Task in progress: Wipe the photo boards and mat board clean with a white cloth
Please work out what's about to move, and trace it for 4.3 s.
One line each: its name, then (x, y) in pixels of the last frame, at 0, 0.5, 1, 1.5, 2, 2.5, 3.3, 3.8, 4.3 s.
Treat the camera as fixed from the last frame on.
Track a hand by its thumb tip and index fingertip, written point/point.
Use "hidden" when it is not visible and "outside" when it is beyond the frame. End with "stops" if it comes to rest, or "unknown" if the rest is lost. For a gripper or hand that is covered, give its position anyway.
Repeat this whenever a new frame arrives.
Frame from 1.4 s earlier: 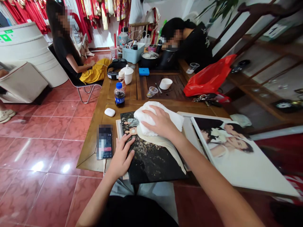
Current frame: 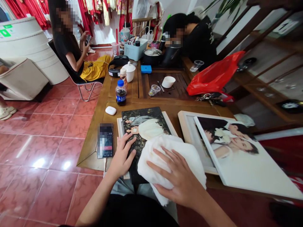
white cloth: (171, 165) (158, 131) (141, 119) (151, 117) (161, 125) (171, 155) (162, 142) (151, 116) (140, 116)
right hand: (156, 177)/(146, 163) (142, 138)/(138, 126) (126, 127)/(123, 116) (136, 122)/(135, 112) (147, 130)/(144, 120) (160, 164)/(154, 150) (147, 150)/(142, 138) (136, 120)/(135, 111) (127, 124)/(125, 113)

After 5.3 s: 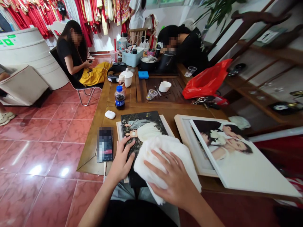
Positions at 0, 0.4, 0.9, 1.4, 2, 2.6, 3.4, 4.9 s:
white cloth: (167, 165) (170, 166) (162, 170) (170, 163) (174, 156) (174, 149) (161, 151) (159, 132)
right hand: (152, 178)/(143, 163) (156, 176)/(147, 162) (149, 184)/(138, 169) (155, 172)/(147, 157) (156, 160)/(152, 147) (157, 151)/(155, 139) (145, 159)/(140, 144) (144, 138)/(141, 125)

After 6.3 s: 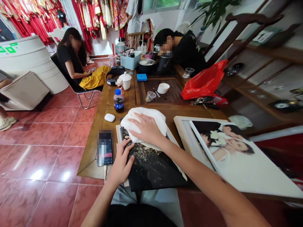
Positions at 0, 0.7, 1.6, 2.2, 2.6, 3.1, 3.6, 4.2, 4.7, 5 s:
white cloth: (144, 124) (145, 124) (173, 170) (163, 137) (157, 122) (165, 138) (177, 168) (160, 131) (155, 123) (161, 137)
right hand: (130, 131)/(129, 120) (131, 130)/(130, 119) (160, 183)/(149, 167) (150, 143)/(146, 131) (144, 126)/(143, 116) (152, 145)/(150, 133) (163, 177)/(157, 160) (146, 137)/(144, 126) (142, 129)/(140, 118) (147, 145)/(143, 132)

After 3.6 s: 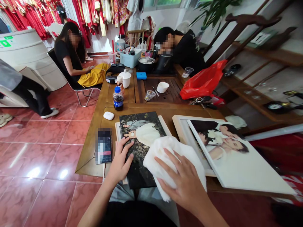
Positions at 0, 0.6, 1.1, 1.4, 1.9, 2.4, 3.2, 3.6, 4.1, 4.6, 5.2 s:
white cloth: (174, 166) (158, 129) (154, 121) (159, 135) (172, 167) (159, 175) (162, 170) (178, 164) (160, 157) (163, 153) (166, 142)
right hand: (160, 175)/(155, 158) (144, 135)/(142, 124) (140, 127)/(139, 117) (146, 144)/(142, 131) (158, 178)/(150, 161) (145, 192)/(134, 174) (144, 178)/(139, 160) (158, 164)/(158, 147) (142, 160)/(140, 146) (144, 157)/(142, 143) (147, 147)/(146, 133)

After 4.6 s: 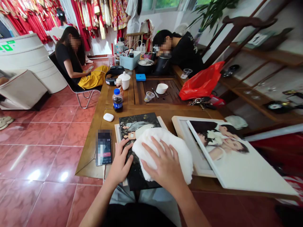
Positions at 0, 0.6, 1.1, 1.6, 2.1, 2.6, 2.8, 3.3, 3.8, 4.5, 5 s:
white cloth: (163, 154) (165, 144) (165, 135) (147, 133) (152, 128) (149, 124) (139, 122) (151, 121) (165, 148) (167, 169) (156, 130)
right hand: (144, 159)/(142, 145) (147, 148)/(146, 135) (148, 140)/(148, 127) (131, 141)/(129, 129) (139, 135)/(136, 124) (132, 127)/(133, 117) (124, 128)/(123, 117) (139, 126)/(137, 116) (155, 157)/(149, 143) (155, 180)/(145, 164) (144, 137)/(141, 125)

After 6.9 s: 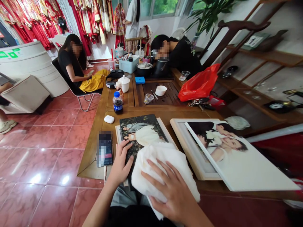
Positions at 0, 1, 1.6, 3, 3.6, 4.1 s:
white cloth: (165, 175) (170, 162) (167, 153) (163, 138) (161, 132) (151, 131)
right hand: (154, 190)/(141, 173) (153, 168)/(148, 153) (150, 156)/(147, 143) (149, 143)/(146, 131) (146, 137)/(145, 126) (137, 137)/(135, 126)

